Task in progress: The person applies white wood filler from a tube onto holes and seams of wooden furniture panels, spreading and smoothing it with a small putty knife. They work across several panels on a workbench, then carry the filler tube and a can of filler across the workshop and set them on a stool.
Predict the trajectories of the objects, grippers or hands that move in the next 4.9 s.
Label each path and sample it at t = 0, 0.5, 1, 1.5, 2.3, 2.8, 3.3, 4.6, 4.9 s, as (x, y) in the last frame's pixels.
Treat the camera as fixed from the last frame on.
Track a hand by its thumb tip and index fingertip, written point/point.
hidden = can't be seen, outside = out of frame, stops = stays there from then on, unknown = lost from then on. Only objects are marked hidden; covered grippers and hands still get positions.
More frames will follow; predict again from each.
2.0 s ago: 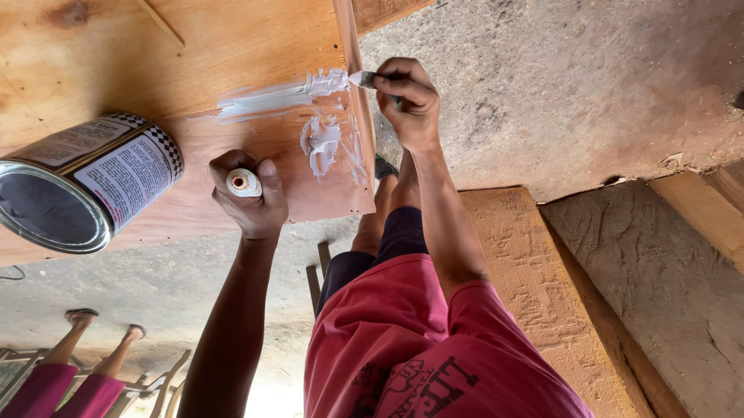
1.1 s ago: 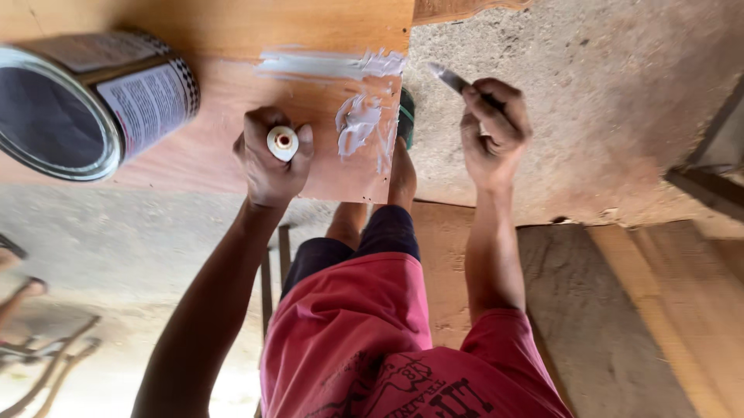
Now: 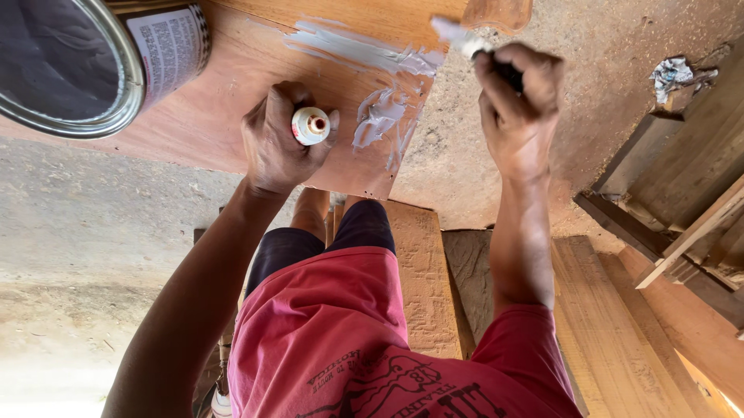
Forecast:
small white tube with red label: (310, 127) (311, 129) (297, 131) (260, 138) (250, 139) (249, 138) (285, 132) (179, 106) (195, 122)
small putty knife with dark handle: (482, 52) (463, 92) (438, 121) (410, 98) (403, 86) (408, 84) (470, 106) (395, 151) (390, 153)
left hand: (340, 113)/(304, 102) (341, 114)/(306, 105) (331, 114)/(295, 106) (304, 120)/(265, 113) (296, 120)/(253, 112) (297, 121)/(253, 109) (321, 114)/(284, 105) (204, 113)/(192, 84) (227, 129)/(212, 108)
right hand: (489, 67)/(478, 61) (483, 124)/(471, 101) (460, 140)/(452, 127) (401, 120)/(410, 109) (392, 99)/(403, 90) (404, 100)/(412, 90) (476, 127)/(472, 109) (399, 184)/(398, 163) (393, 176)/(392, 157)

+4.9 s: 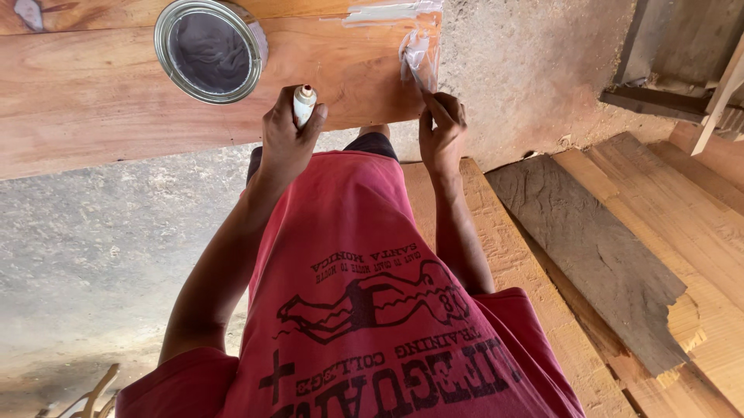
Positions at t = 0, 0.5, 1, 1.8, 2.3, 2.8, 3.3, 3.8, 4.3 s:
small white tube with red label: (303, 106) (305, 96) (317, 99) (325, 104) (328, 108) (328, 111) (323, 113) (318, 119) (185, 204)
small putty knife with dark handle: (423, 91) (434, 57) (440, 49) (454, 60) (442, 57) (425, 67) (422, 70) (404, 61) (331, 134)
left hand: (323, 103)/(310, 94) (321, 98)/(310, 91) (329, 107)/(320, 92) (338, 114)/(328, 99) (341, 117)/(335, 97) (340, 121)/(332, 102) (335, 122)/(325, 104) (330, 126)/(322, 108) (199, 193)/(189, 193)
right hand: (430, 107)/(425, 92) (439, 63)/(438, 40) (440, 69)/(445, 43) (452, 78)/(458, 49) (440, 78)/(445, 49) (425, 92)/(426, 67) (425, 95)/(423, 70) (419, 77)/(413, 53) (350, 146)/(343, 135)

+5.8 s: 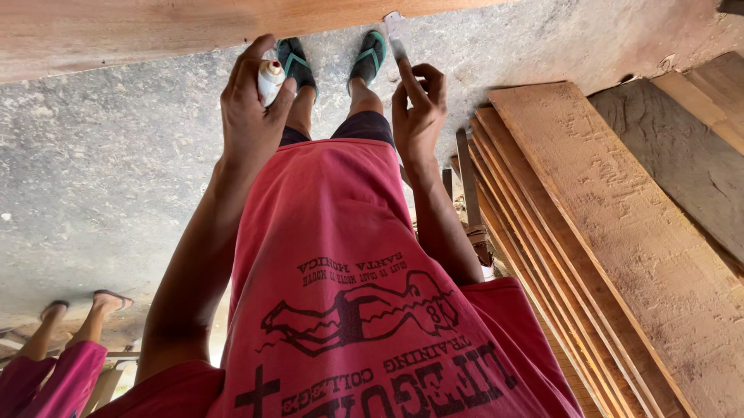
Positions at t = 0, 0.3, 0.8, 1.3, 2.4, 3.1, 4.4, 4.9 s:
small white tube with red label: (270, 82) (281, 80) (284, 83) (286, 83) (268, 72) (264, 7) outside (241, 17)
small putty knife with dark handle: (401, 57) (411, 60) (403, 56) (406, 49) (409, 65) (507, 29) outside outside
left hand: (293, 77)/(274, 53) (300, 81)/(280, 73) (301, 86)/(284, 77) (302, 87)/(284, 75) (288, 73)/(271, 65) (285, 10)/(267, 7) outside (255, 9)/(236, 13)
right hand: (406, 79)/(404, 57) (414, 80)/(411, 59) (405, 81)/(403, 60) (405, 77)/(405, 56) (417, 82)/(415, 64) (506, 55)/(508, 36) outside outside

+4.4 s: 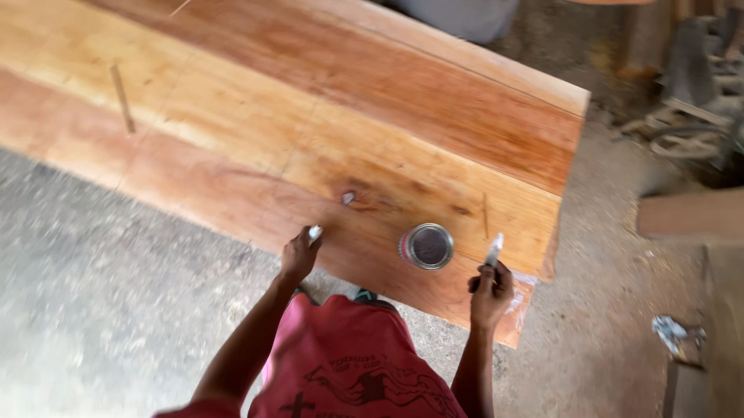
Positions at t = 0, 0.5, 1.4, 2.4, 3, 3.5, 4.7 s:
small white tube with red label: (314, 235) (263, 247) (152, 322) (105, 172) (209, 149) (273, 232) (304, 248)
small putty knife with dark handle: (492, 260) (496, 261) (296, 219) (255, 178) (271, 308) (338, 407) (532, 355)
left hand: (322, 236)/(314, 225) (272, 247)/(263, 244) (157, 319)/(149, 319) (119, 172)/(115, 174) (218, 158)/(212, 149) (282, 238)/(280, 231) (316, 251)/(309, 245)
right hand: (488, 268)/(490, 263) (498, 263)/(498, 257) (293, 237)/(298, 217) (249, 191)/(258, 176) (251, 311)/(277, 312) (317, 410)/(340, 408) (534, 373)/(539, 362)

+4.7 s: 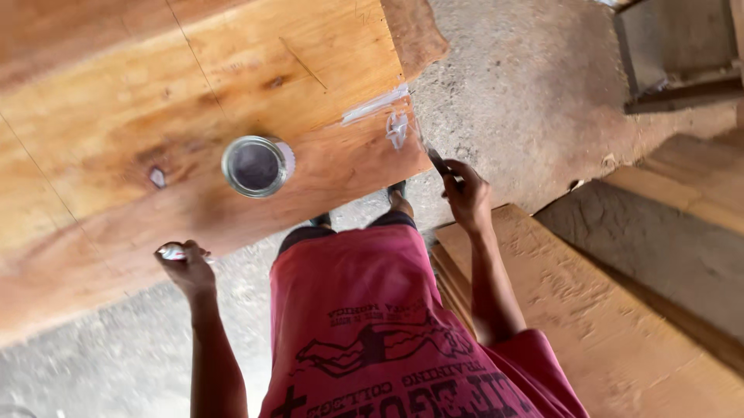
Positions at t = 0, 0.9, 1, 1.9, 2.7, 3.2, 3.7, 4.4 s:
small white tube with red label: (174, 252) (315, 173) (317, 172) (316, 170) (315, 171) (313, 174) (293, 193) (286, 199)
small putty knife with dark handle: (437, 161) (429, 114) (424, 111) (416, 106) (416, 108) (421, 126) (406, 137) (391, 130)
left hand: (189, 243)/(177, 244) (317, 165)/(305, 159) (322, 164)/(309, 165) (321, 158)/(307, 169) (320, 159)/(307, 170) (315, 163)/(304, 173) (299, 182)/(287, 191) (293, 187)/(280, 197)
right hand: (448, 177)/(446, 163) (443, 120)/(433, 111) (446, 118)/(431, 108) (440, 110)/(421, 103) (438, 111)/(423, 106) (437, 126)/(429, 123) (407, 148)/(407, 129) (393, 138)/(392, 125)

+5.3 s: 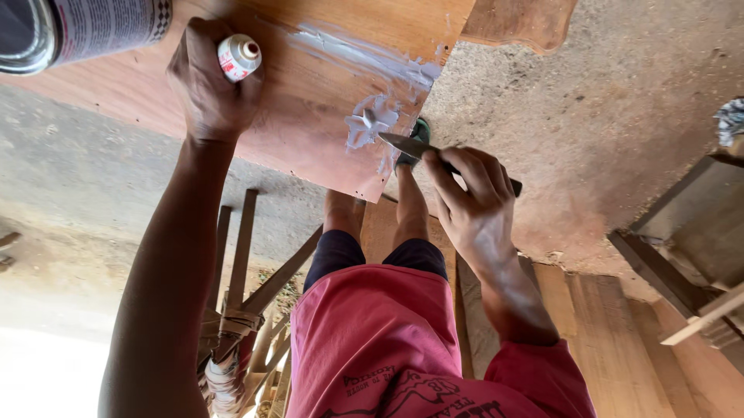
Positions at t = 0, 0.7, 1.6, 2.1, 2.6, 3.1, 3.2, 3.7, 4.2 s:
small white tube with red label: (237, 58) (228, 60) (188, 57) (185, 57) (181, 57) (187, 50) (190, 50) (211, 33) (239, 39)
small putty knife with dark handle: (430, 154) (438, 148) (411, 97) (408, 92) (411, 107) (396, 137) (398, 165) (470, 165) (464, 146)
left hand: (248, 47)/(227, 40) (246, 48)/(220, 41) (208, 45)/(184, 45) (210, 47)/(180, 48) (202, 46)/(177, 48) (204, 42)/(182, 36) (207, 39)/(185, 34) (227, 23)/(201, 15) (253, 27)/(231, 14)
right hand: (433, 173)/(430, 155) (442, 152)/(439, 146) (407, 110)/(415, 102) (403, 99)/(411, 93) (407, 119)/(413, 109) (400, 148)/(400, 143) (405, 170)/(404, 165) (470, 180)/(477, 165) (462, 158)/(470, 144)

